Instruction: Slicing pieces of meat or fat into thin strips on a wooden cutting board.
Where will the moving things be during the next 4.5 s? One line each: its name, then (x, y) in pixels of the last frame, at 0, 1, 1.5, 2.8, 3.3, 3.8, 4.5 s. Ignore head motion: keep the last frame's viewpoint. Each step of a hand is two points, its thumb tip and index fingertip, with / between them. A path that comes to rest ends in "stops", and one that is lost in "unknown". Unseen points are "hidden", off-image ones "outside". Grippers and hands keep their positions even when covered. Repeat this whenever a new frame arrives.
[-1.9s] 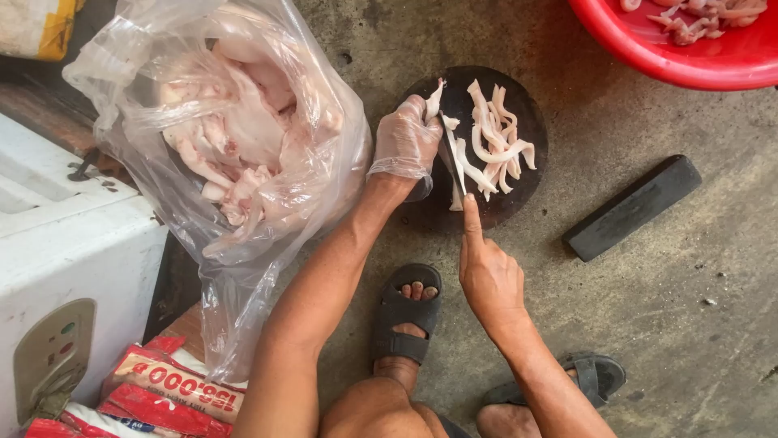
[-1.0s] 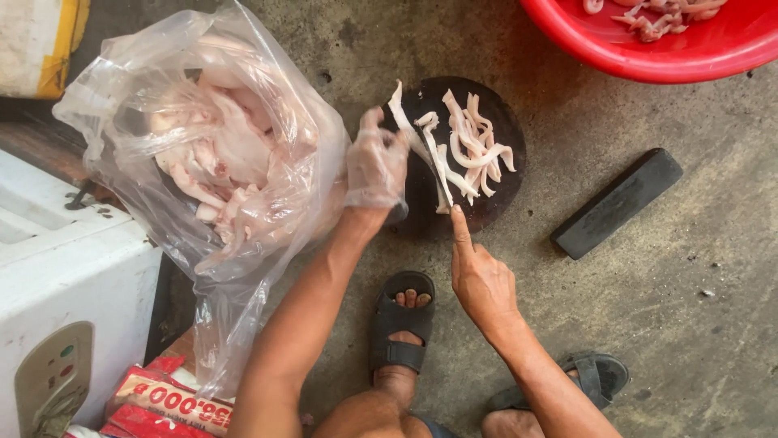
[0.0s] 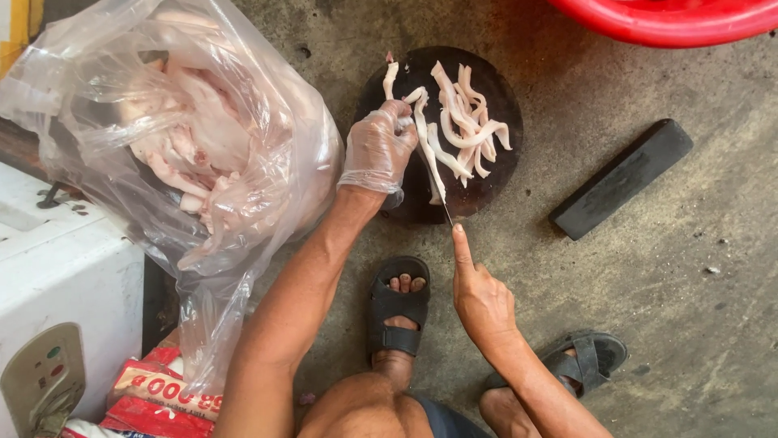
kitchen knife with dark handle: (445, 209) (452, 213) (451, 211) (427, 163) (485, 271) (456, 233) (487, 230)
pale meat strip with red tip: (393, 105) (393, 118) (392, 118) (390, 113) (392, 125) (395, 118) (459, 226)
left hand: (415, 129)/(413, 113) (406, 136)/(399, 114) (402, 133)/(398, 112) (408, 132)/(401, 114) (387, 134)/(391, 111) (406, 129)/(387, 91) (450, 255)/(468, 208)
right hand: (462, 271)/(456, 227) (466, 278)/(474, 229) (466, 275)/(473, 228) (440, 221)/(436, 173) (499, 330)/(506, 284) (465, 290)/(478, 245) (487, 284)/(508, 238)

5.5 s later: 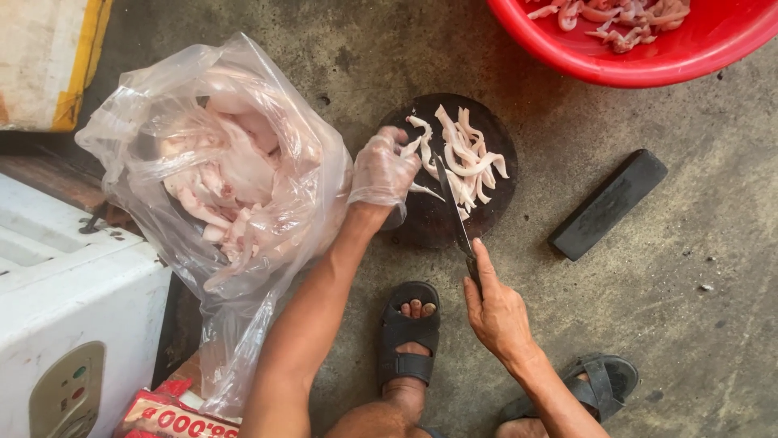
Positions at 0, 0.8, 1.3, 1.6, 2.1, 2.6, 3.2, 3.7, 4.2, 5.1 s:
kitchen knife with dark handle: (462, 234) (460, 232) (479, 262) (494, 257) (491, 249) (466, 229) (445, 199) (439, 196) (440, 198) (436, 194)
left hand: (416, 155)/(408, 140) (404, 155)/(403, 147) (397, 142)/(395, 125) (431, 201)/(435, 184) (442, 225)/(443, 223) (400, 170)/(396, 150) (402, 138)/(394, 131) (417, 174)/(407, 157) stops
right hand: (469, 283)/(474, 239) (471, 278)/(469, 237) (491, 309)/(499, 263) (505, 307)/(517, 262) (501, 301)/(512, 256) (478, 275)/(476, 232) (464, 253)/(459, 210) (464, 247)/(451, 208) (466, 247)/(452, 210) (456, 243)/(444, 204)

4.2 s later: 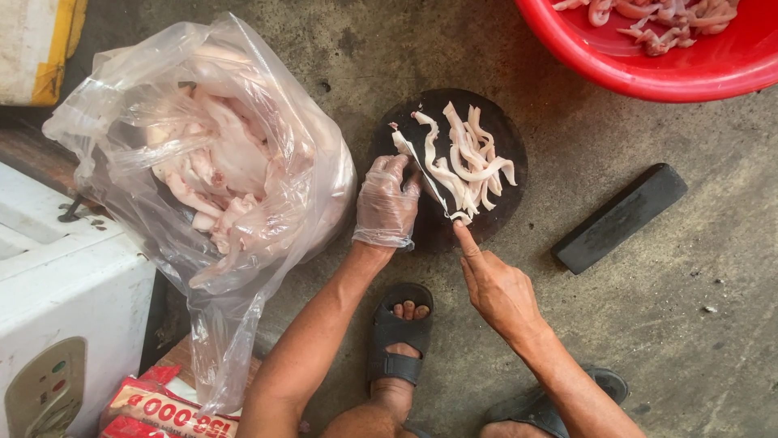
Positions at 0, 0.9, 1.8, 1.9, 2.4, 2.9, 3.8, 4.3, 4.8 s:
kitchen knife with dark handle: (445, 207) (440, 201) (447, 240) (458, 268) (472, 307) (457, 281) (499, 264) (456, 252) (447, 251)
pale meat strip with red tip: (416, 164) (411, 158) (418, 165) (419, 173) (419, 177) (420, 186) (419, 186) (417, 176) (417, 176)
left hand: (423, 175)/(413, 161) (419, 177)/(415, 156) (419, 168)/(416, 164) (410, 175)/(410, 163) (437, 208)/(439, 195) (431, 228)/(431, 217) (454, 270)/(475, 253) (416, 206)/(418, 191) (410, 201)/(415, 187)
right hand: (467, 261)/(456, 222) (458, 255)/(448, 214) (460, 297)/(456, 253) (471, 329)/(473, 285) (487, 357)/(479, 321) (475, 314)/(453, 307) (497, 312)/(493, 291) (465, 308)/(474, 266) (453, 305)/(464, 263)

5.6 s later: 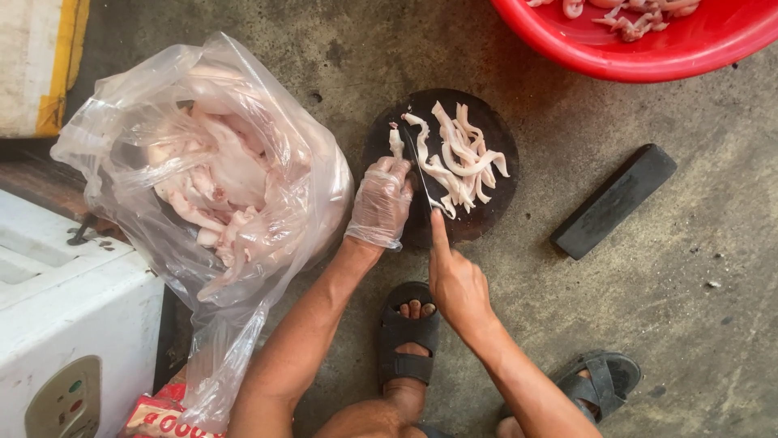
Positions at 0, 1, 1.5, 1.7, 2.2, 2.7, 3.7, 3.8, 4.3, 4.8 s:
kitchen knife with dark handle: (428, 197) (462, 275) (492, 273) (489, 271) (460, 244) (487, 236) (443, 235) stops
pale meat strip with red tip: (399, 156) (405, 171) (403, 162) (403, 162) (405, 180) (440, 251) (410, 203) (409, 200) (408, 199) (404, 190)
left hand: (411, 180)/(413, 168) (439, 226)/(439, 206) (535, 156)/(523, 106) (637, 43)/outside (402, 156)/(399, 126) (436, 230)/(439, 211) (414, 209)/(407, 194) (410, 204)/(404, 192) (407, 201)/(402, 188) (409, 198)/(404, 188)
right hand: (436, 255)/(435, 211) (476, 322)/(476, 280) (497, 328)/(511, 286) (491, 325)/(505, 281) (466, 303)/(480, 260) (484, 292)/(505, 250) (467, 281)/(452, 245) stops

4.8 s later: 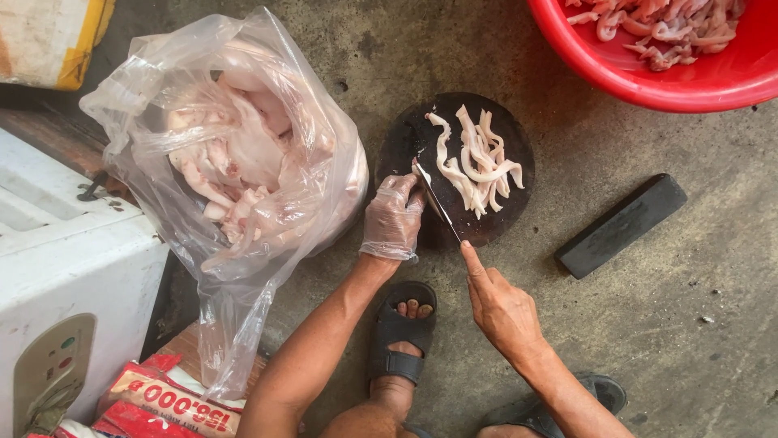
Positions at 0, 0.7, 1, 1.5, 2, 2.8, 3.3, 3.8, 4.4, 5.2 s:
kitchen knife with dark handle: (453, 230) (449, 224) (446, 222) (447, 215) (431, 178) (491, 296) (487, 281) (472, 270) (463, 274) (491, 272)
pale meat strip with red tip: (425, 185) (424, 179) (428, 184) (427, 176) (428, 173) (435, 214) (439, 220) (441, 227) (421, 214) hidden
left hand: (426, 193)/(423, 183) (423, 190)/(420, 179) (423, 187)/(421, 177) (424, 185)/(425, 169) (424, 186)/(422, 177) (415, 214)/(425, 184) (420, 234)/(423, 211) (435, 218)/(432, 204) (426, 216)/(421, 201) (427, 149)/(449, 118)
right hand: (473, 280)/(462, 243) (472, 277)/(459, 237) (469, 277)/(455, 234) (464, 270)/(455, 226) (446, 235)/(442, 193) (508, 352)/(512, 307) (502, 327)/(497, 302) (495, 304)/(478, 301) (486, 307)/(470, 305) (494, 319)/(488, 305)

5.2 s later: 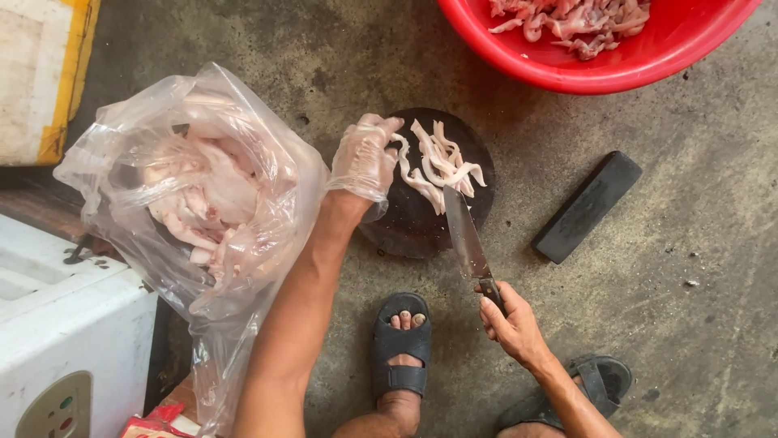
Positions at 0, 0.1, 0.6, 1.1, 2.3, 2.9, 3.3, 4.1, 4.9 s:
kitchen knife with dark handle: (473, 258) (470, 258) (481, 249) (479, 250) (457, 263) (452, 267) (454, 258) (442, 257) (451, 266)
long wavy pale meat strip: (406, 170) (406, 172) (419, 195) (409, 224) (397, 193) (398, 193) (397, 195) (398, 194) (404, 198)
left hand: (387, 151)/(401, 121) (390, 155)/(402, 130) (421, 214)/(420, 213) (388, 215)/(399, 212) (409, 234)/(405, 217) (409, 229)/(405, 222) (409, 227)/(402, 217) (409, 225)/(402, 208) (406, 218)/(405, 212)
right hand: (484, 303)/(476, 291) (481, 303)/(474, 292) (486, 296)/(481, 282) (482, 297)/(477, 282) (476, 306)/(471, 268) (475, 308)/(466, 271) (486, 299)/(468, 263) (470, 302)/(456, 263) (480, 314)/(467, 272)

